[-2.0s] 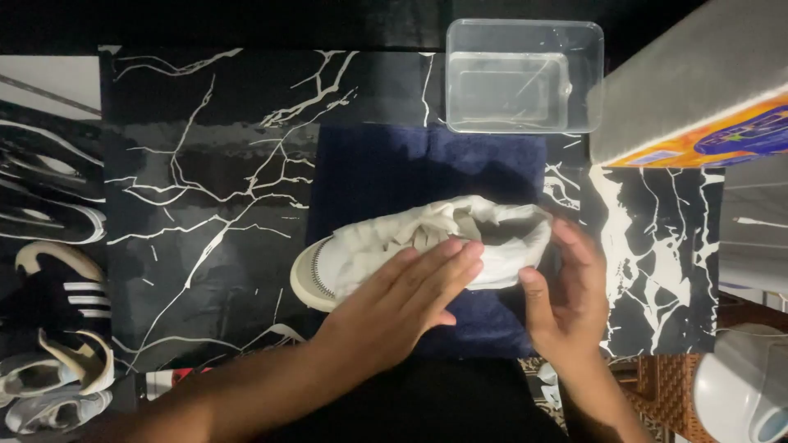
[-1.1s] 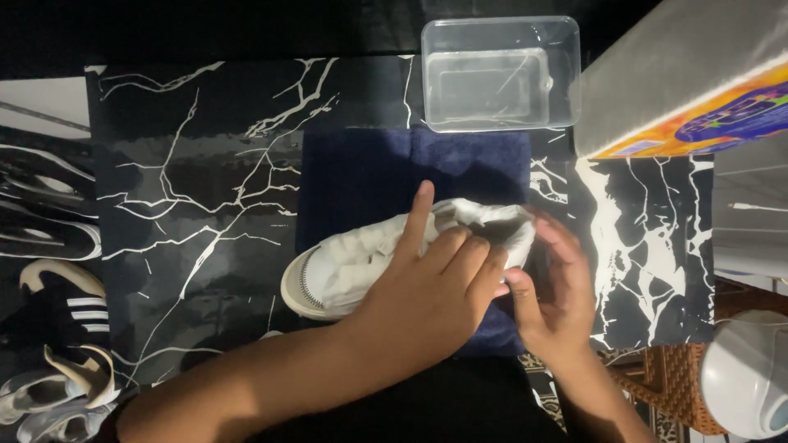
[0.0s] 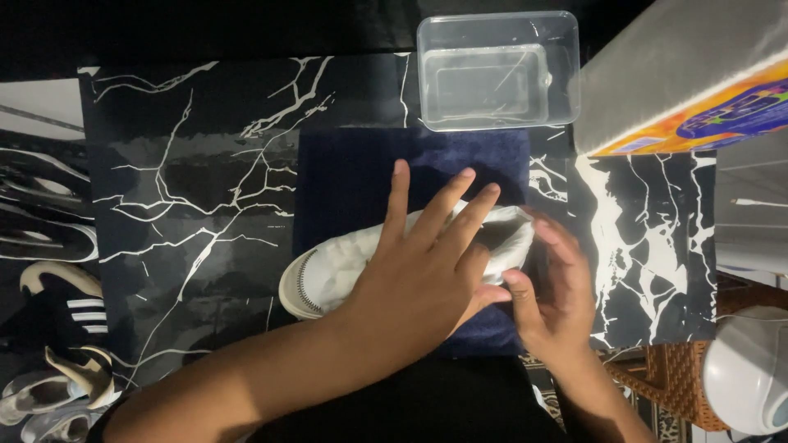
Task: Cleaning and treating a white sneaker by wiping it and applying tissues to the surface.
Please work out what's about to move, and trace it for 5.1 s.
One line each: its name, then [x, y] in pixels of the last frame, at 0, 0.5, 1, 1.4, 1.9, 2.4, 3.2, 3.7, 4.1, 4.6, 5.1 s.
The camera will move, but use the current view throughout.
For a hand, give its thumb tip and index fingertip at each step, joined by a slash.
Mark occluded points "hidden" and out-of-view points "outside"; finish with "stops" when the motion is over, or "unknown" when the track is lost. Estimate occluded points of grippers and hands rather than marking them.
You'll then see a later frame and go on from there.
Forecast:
white sneaker: [406, 257] [407, 252] [403, 237] [400, 230] [403, 230] [398, 238] [398, 247] [398, 251] [391, 281] [390, 277] [388, 259]
left hand: [513, 296]/[466, 263] [406, 332]/[324, 207] [376, 284]/[323, 198] [373, 272]/[313, 176] [366, 271]/[308, 176] [357, 305]/[293, 211] [352, 307]/[282, 220] [355, 321]/[299, 229] [352, 349]/[309, 257] [361, 355]/[331, 255] [334, 300]/[344, 233]
right hand: [510, 273]/[538, 225] [509, 259]/[546, 205] [452, 266]/[540, 171] [451, 266]/[542, 174] [463, 260]/[548, 176] [452, 263]/[534, 184] [404, 316]/[400, 265] [375, 342]/[364, 288] [500, 317]/[493, 303] [581, 226]/[585, 197] [537, 205]/[525, 189]

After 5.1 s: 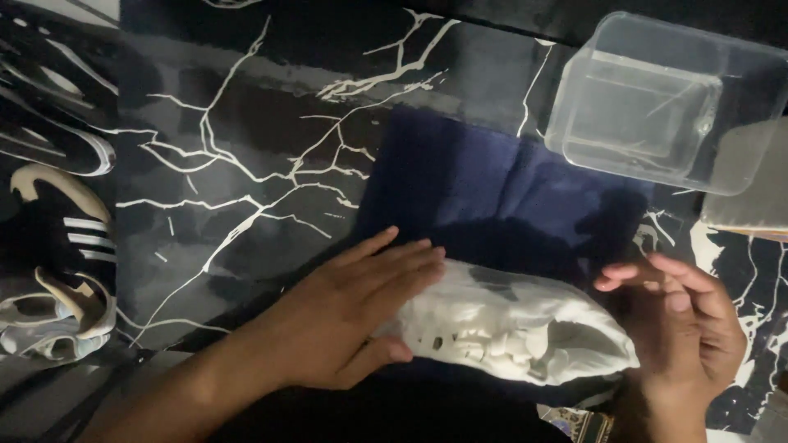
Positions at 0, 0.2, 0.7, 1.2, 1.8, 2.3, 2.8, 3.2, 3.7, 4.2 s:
white sneaker: [495, 322] [497, 315] [502, 318] [521, 326] [521, 335] [523, 337] [507, 352] [489, 328] [491, 326] [483, 328]
left hand: [417, 352]/[441, 270] [414, 338]/[442, 265] [450, 325]/[488, 266] [478, 309]/[508, 266] [480, 317]/[515, 276] [454, 393]/[463, 264] outside/[414, 286] [398, 366]/[392, 263] [413, 377]/[389, 277] [397, 370]/[390, 275]
right hand: [673, 292]/[655, 262] [680, 292]/[663, 259] [678, 295]/[663, 266] [686, 331]/[579, 266] [570, 325]/[582, 250] [679, 345]/[672, 276] [732, 395]/[678, 304] [614, 394]/[632, 319] [564, 380]/[628, 314] [562, 380]/[627, 318]

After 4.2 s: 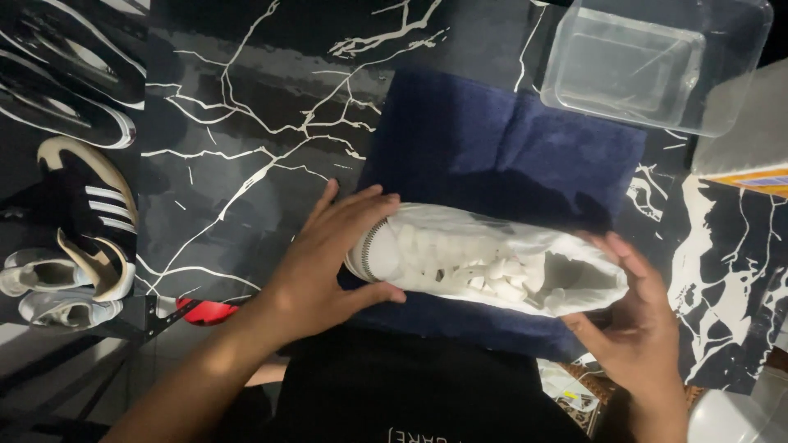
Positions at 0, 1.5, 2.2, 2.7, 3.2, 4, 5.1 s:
white sneaker: [485, 260] [484, 260] [489, 259] [492, 259] [490, 257] [493, 259] [501, 259]
left hand: [404, 300]/[398, 205] [346, 236]/[352, 230] [452, 300]/[427, 232] [462, 313]/[423, 216] [450, 325]/[420, 230] [436, 319]/[390, 215] [437, 302]/[393, 221]
right hand: [562, 315]/[621, 244] [561, 314]/[613, 240] [561, 313]/[615, 242] [559, 312]/[616, 240] [559, 311]/[612, 241] [535, 329]/[679, 238] [525, 301]/[728, 289]

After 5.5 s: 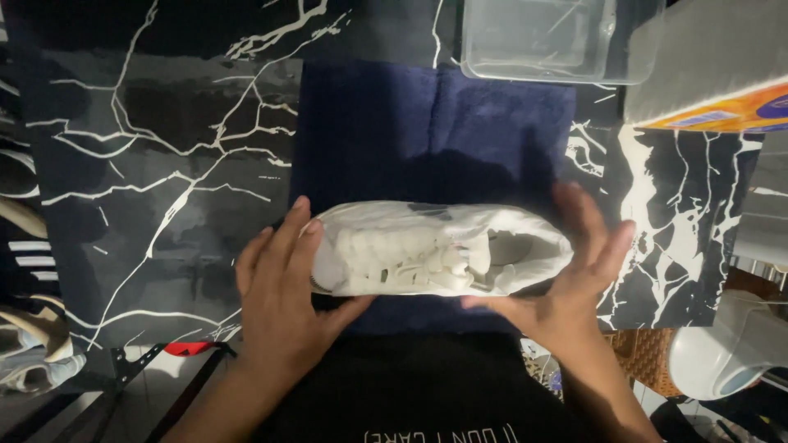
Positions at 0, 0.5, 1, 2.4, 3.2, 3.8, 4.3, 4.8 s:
white sneaker: [437, 250] [434, 249] [427, 249] [420, 253] stops
left hand: [373, 284]/[317, 228] [373, 305]/[320, 211] [357, 352]/[347, 192] [352, 283]/[398, 201] [395, 281]/[446, 214] [431, 241]/[477, 199] [453, 205]/[498, 175] [460, 196]/[508, 181]
right hand: [467, 304]/[634, 225] [589, 334]/[595, 184] [591, 310]/[580, 175] [579, 298]/[562, 177] [576, 297]/[560, 177] [585, 293]/[567, 175] [598, 285]/[572, 173] [611, 265]/[544, 181]

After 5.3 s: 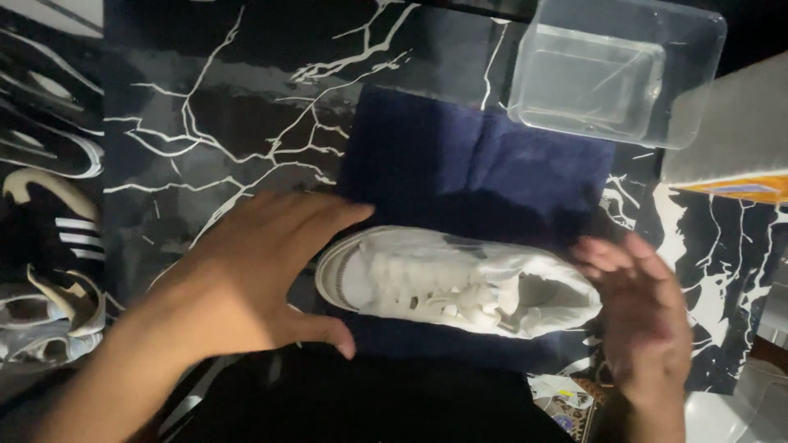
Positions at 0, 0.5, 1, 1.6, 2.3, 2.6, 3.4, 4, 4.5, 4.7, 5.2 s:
white sneaker: [458, 281] [453, 282] [464, 287] [430, 269] [406, 215] [409, 200] [421, 198] [408, 213] stops
left hand: [355, 353]/[367, 209] [336, 311]/[344, 236] [336, 330]/[340, 240] [338, 382]/[287, 297] [413, 343]/[340, 321] [431, 328]/[351, 317] [440, 343]/[357, 302] [363, 284]/[353, 271] [389, 282]/[360, 281] [399, 288]/[363, 279] [399, 282]/[360, 285]
right hand: [663, 337]/[630, 240] [616, 283]/[611, 345] [663, 306]/[595, 255] [575, 258]/[542, 195] [516, 185]/[417, 179] [496, 146]/[430, 161] [494, 216]/[490, 169] [429, 298]/[470, 282] [422, 300]/[462, 288] [423, 289]/[467, 280] [418, 294]/[459, 289]

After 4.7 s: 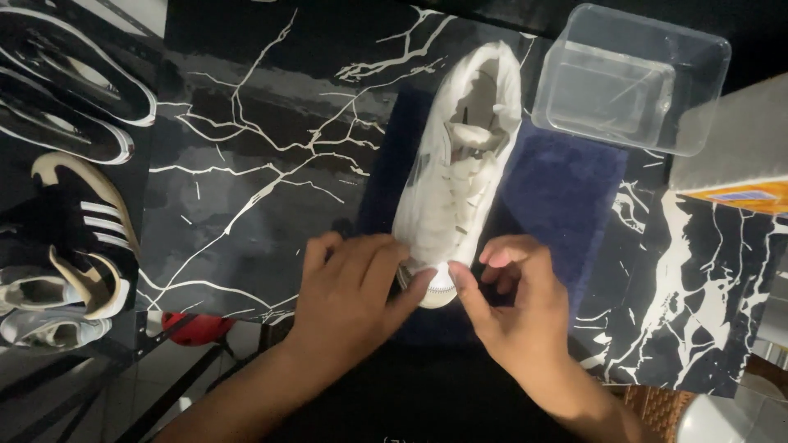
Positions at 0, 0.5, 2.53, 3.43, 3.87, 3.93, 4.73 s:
white tissue sheet: hidden hidden hidden [645, 100] [691, 89] [702, 81] [681, 72]
left hand: [433, 270]/[402, 260] [436, 263]/[399, 265] [447, 290]/[425, 256] [577, 110]/outside [569, 45]/[588, 8] [570, 45]/[588, 7] [550, 45]/[557, 9]
right hand: [454, 273]/[498, 266] [449, 278]/[490, 273] outside [723, 138]/[738, 66] outside [757, 140]/outside outside

